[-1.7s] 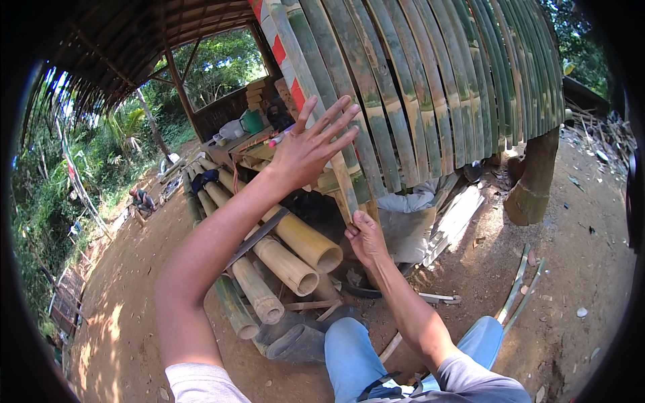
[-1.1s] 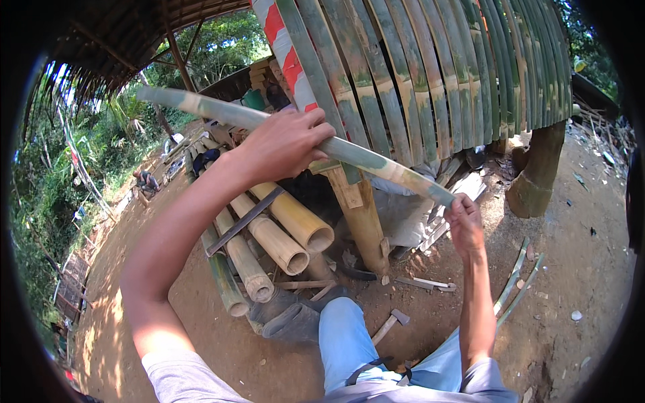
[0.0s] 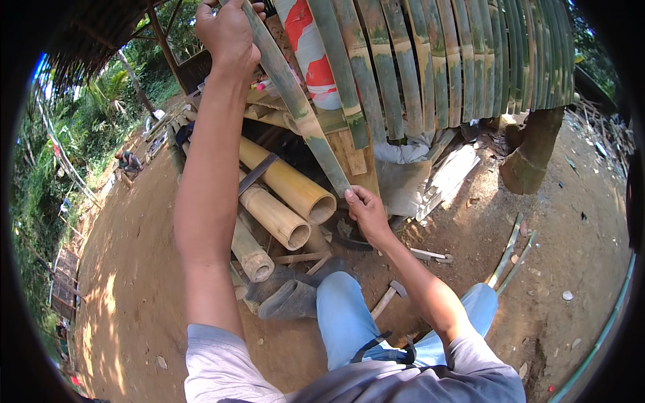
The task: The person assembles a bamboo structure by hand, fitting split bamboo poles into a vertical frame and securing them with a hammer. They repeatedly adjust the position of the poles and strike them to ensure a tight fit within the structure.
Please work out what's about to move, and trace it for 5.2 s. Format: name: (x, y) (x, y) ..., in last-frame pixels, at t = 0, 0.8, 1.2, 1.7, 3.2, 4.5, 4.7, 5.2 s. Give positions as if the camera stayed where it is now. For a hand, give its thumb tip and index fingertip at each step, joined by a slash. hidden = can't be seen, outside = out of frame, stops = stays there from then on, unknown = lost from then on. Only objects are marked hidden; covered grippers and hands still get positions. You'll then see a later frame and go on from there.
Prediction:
green split bamboo slat: (291, 94) (311, 37) (312, 36) (313, 51) (316, 58) (308, 41) (313, 53) (328, 104)
left hand: outside outside outside outside (313, 70)/(316, 41) (331, 119)/(326, 65) (328, 119)/(333, 81) (337, 132)/(332, 82)
right hand: (347, 191)/(339, 190) (347, 158)/(342, 159) (348, 152)/(343, 157) (345, 150)/(338, 154) (345, 148)/(338, 157) (347, 149)/(340, 155) (346, 148)/(340, 157) (352, 158)/(344, 167)

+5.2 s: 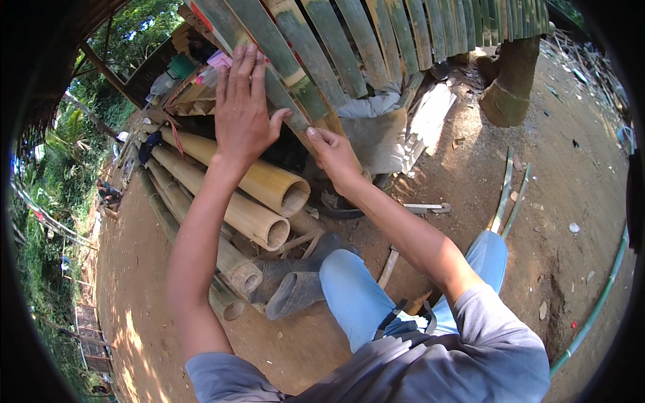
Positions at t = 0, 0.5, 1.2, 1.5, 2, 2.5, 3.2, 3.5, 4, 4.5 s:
green split bamboo slat: (269, 79) (273, 85) (265, 70) (264, 67) (265, 66) (252, 45) (248, 43) (246, 41) (246, 39) (266, 84)
left hand: (287, 107)/(263, 52) (288, 110)/(272, 66) (279, 110)/(275, 82) (276, 106)/(274, 94) (275, 110)/(274, 94) (277, 107)/(279, 99) unknown
right hand: (315, 132)/(308, 143) (376, 186)/(373, 181) (302, 110)/(303, 110) (293, 113)/(299, 109) (301, 112)/(303, 108) (294, 112)/(298, 108) (293, 112)/(298, 110) (293, 111)/(295, 108) (292, 111)/(297, 109) (365, 170)/(364, 172)

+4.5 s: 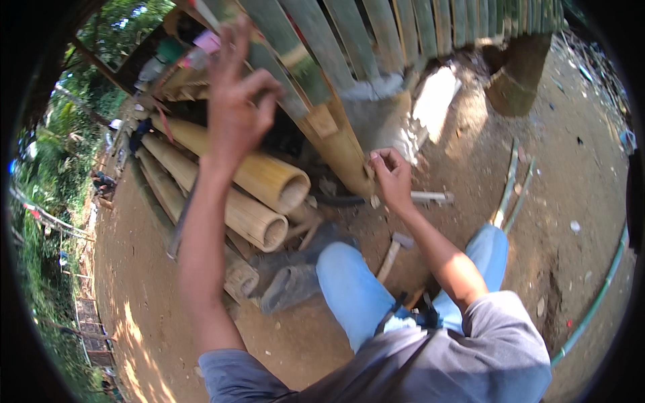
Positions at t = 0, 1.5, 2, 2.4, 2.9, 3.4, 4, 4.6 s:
green split bamboo slat: (261, 56) (270, 48) (269, 48) (270, 49) (265, 37) (247, 2) outside outside
hatchet with wooden handle: (390, 257) (349, 125) (337, 113) (351, 122) (367, 97) (367, 115) (339, 125) (346, 111)
left hand: (274, 87)/(273, 87) (282, 82)/(278, 84) (277, 85)/(274, 87) (277, 81)/(279, 84) (281, 82)/(277, 84) (286, 86)/(281, 87) (285, 87)/(280, 88) (245, 17)/(226, 8)
right hand: (373, 155)/(371, 157) (358, 156)/(366, 143) (354, 143)/(359, 133) (352, 146)/(361, 139) (314, 110)/(323, 106) (326, 112)/(325, 108) (322, 100)/(318, 123) (311, 96)/(309, 104)

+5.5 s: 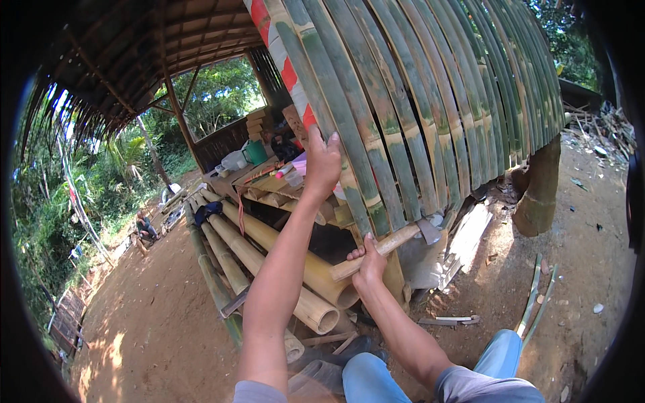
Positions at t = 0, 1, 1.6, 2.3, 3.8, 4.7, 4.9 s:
green split bamboo slat: (326, 125) (326, 123) (324, 125) (325, 124) (342, 115) (340, 151) (341, 155)

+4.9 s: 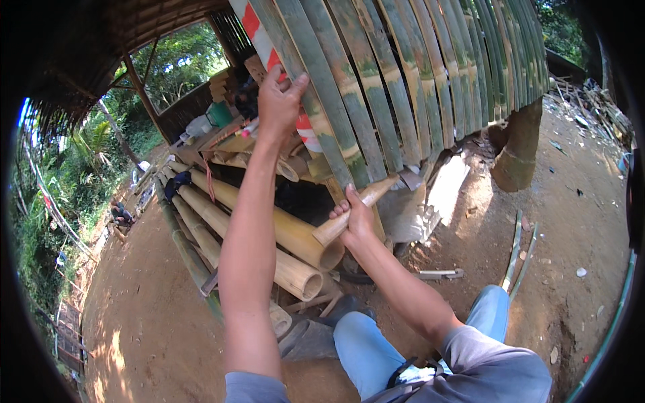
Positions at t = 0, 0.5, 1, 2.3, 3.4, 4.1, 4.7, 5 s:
green split bamboo slat: (311, 102) (302, 68) (303, 62) (297, 65) (310, 110) (309, 110) (316, 121) (319, 126)
hatchet with wooden handle: (367, 199) (367, 199) (367, 200) (366, 198) (365, 199) (363, 198) (404, 226) (394, 219)
right hand: (348, 184)/(346, 192) (353, 182)/(350, 190) (356, 180)/(354, 197) (352, 181)/(349, 190) (348, 182)/(346, 192) (347, 183)/(345, 192) (386, 235)/(384, 251) (382, 229)/(386, 236)

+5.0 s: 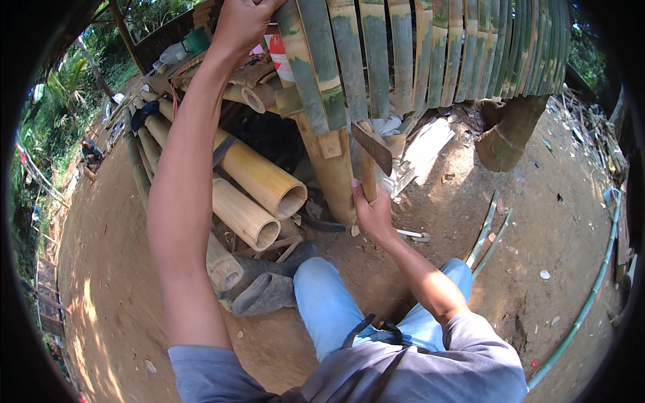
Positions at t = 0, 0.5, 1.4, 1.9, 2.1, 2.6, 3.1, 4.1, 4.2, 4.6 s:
green split bamboo slat: (297, 52) (290, 27) outside outside outside outside (287, 20) (291, 19) outside outside
hatchet with wooden handle: (368, 171) (351, 154) (352, 160) outside outside outside outside outside outside outside
right hand: (353, 180)/(356, 189) (346, 173)/(348, 175) (344, 175)/(347, 180) outside outside outside outside outside outside outside

